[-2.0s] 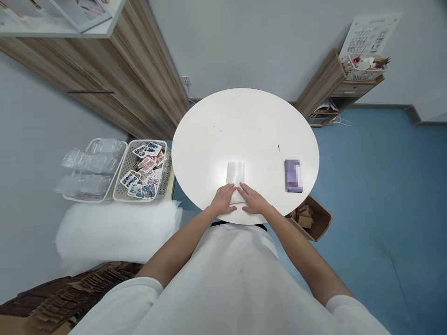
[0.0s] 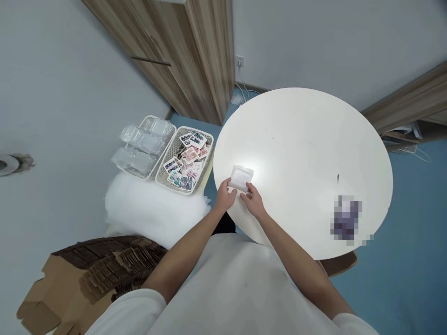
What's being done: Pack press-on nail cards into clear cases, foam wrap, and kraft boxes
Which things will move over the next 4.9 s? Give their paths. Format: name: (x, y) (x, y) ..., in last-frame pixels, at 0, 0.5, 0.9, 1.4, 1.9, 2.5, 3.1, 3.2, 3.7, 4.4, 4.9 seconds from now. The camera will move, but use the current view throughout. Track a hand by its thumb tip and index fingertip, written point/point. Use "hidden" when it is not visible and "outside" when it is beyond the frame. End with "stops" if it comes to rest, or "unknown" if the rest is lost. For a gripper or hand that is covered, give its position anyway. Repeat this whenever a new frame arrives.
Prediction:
white foam-wrapped nail case: (241, 178) (230, 162) stops
kraft mailer box: (61, 298) (61, 298) (61, 298) (61, 298) (89, 294) (77, 295) (85, 293) (88, 292) (151, 245) (276, 200) (277, 193)
left hand: (234, 190)/(231, 178) (224, 176)/(222, 163) (221, 184)/(217, 170) (195, 245)/(198, 232) outside/(82, 328) outside/(104, 332) outside outside (170, 318)/(169, 304) (247, 216)/(248, 211) (247, 197)/(248, 191)
right hand: (242, 194)/(246, 182) (229, 177)/(235, 166) (235, 185)/(240, 172) (205, 214)/(205, 204) (98, 307)/(100, 290) (70, 327)/(87, 308) outside/(67, 305) outside/(67, 308) (184, 256)/(174, 236) (313, 226)/(310, 214) (302, 226)/(305, 216)

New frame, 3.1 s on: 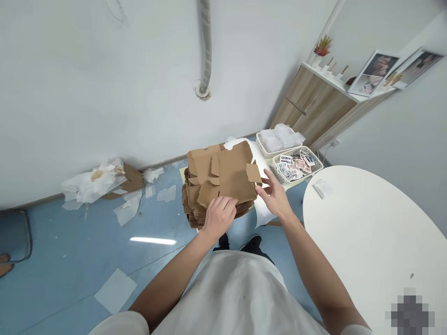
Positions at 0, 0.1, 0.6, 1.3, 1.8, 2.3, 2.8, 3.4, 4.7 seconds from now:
kraft mailer box: (232, 175) (234, 176) (278, 185) (347, 243) (345, 241) (351, 243) (351, 243) (352, 242) (343, 236)
left hand: (232, 206)/(238, 203) (240, 210)/(245, 207) (295, 225)/(297, 219) (328, 228)/(328, 226) (324, 219)/(325, 217) (330, 239)/(341, 240) (336, 239)/(356, 235) (334, 241)/(354, 232) (328, 226)/(323, 223)
right hand: (258, 189)/(266, 170) (260, 192)/(268, 171) (318, 203)/(316, 190) (386, 283)/(380, 275) (367, 279)/(368, 276) (387, 267)/(389, 273) (382, 260)/(373, 258) (347, 260)/(370, 252) (335, 256)/(358, 245)

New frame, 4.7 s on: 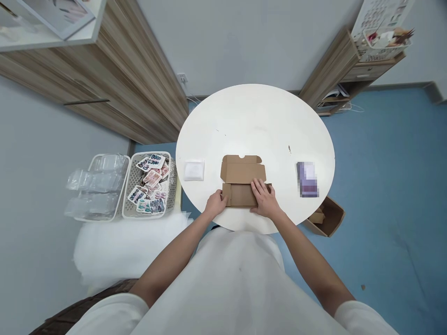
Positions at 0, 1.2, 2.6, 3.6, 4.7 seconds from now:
white foam-wrapped nail case: (193, 170) (193, 170) (193, 170) (193, 170) (207, 178)
kraft mailer box: (242, 183) (243, 182) (255, 179) (266, 166) (266, 166)
left hand: (226, 197)/(224, 195) (236, 211)/(228, 180) (249, 204)/(237, 188) (242, 195)/(230, 181) (200, 181)/(199, 174)
right hand: (251, 209)/(251, 183) (271, 196)/(273, 188) (268, 197)/(273, 185) (276, 192)/(287, 177) (213, 183)/(214, 174)

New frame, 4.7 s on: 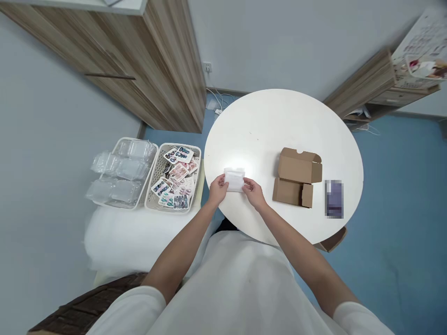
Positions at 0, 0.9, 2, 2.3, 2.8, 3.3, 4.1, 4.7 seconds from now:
white foam-wrapped nail case: (234, 181) (294, 190) (296, 191) (296, 191) hidden hidden hidden hidden
kraft mailer box: (296, 180) (296, 180) (293, 177) (297, 177) (299, 194) (287, 195) (288, 195) (293, 197)
left hand: (228, 183)/(225, 174) (289, 197)/(288, 184) (277, 157)/(275, 163) (283, 159)/(282, 164) (286, 184)/(287, 185) (278, 206)/(277, 193) (283, 218)/(278, 192) (284, 200)/(282, 194)
right hand: (243, 187)/(243, 178) (298, 204)/(295, 193) unknown

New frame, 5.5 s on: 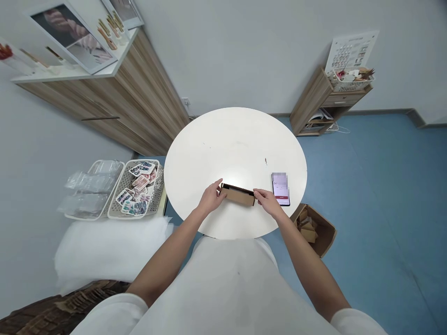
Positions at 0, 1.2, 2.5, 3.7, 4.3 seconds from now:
kraft mailer box: (238, 195) (237, 198) (230, 213) (376, 252) (341, 237)
left hand: (224, 194)/(223, 181) (223, 192)/(219, 188) (222, 219)/(218, 205) (356, 254)/(344, 235) (280, 233)/(273, 223)
right hand: (255, 192)/(252, 195) (251, 199)/(251, 192) (244, 225)/(255, 211) (370, 271)/(382, 274) (312, 237)/(314, 227)

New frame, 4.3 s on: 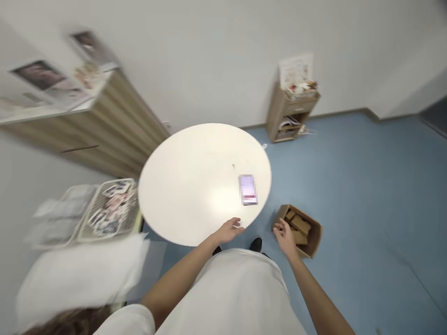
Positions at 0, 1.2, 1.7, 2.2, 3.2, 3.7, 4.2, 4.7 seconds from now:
card of dark press-on nails: (94, 226) (94, 226) (89, 224) (88, 222) (90, 206) (168, 207) (185, 209) (179, 210)
left hand: (243, 230)/(240, 222) (103, 247)/(104, 246) (95, 232)/(90, 228) (95, 230)/(92, 222) (90, 213)/(94, 213) (162, 205)/(164, 202) (177, 202)/(183, 200) (173, 209)/(178, 207)
right hand: (275, 229)/(279, 220) (131, 231)/(133, 230) (99, 228)/(99, 221) (92, 226)/(99, 215) (100, 211)/(105, 200) (173, 204)/(175, 197) (191, 210)/(191, 199) (185, 203)/(184, 201)

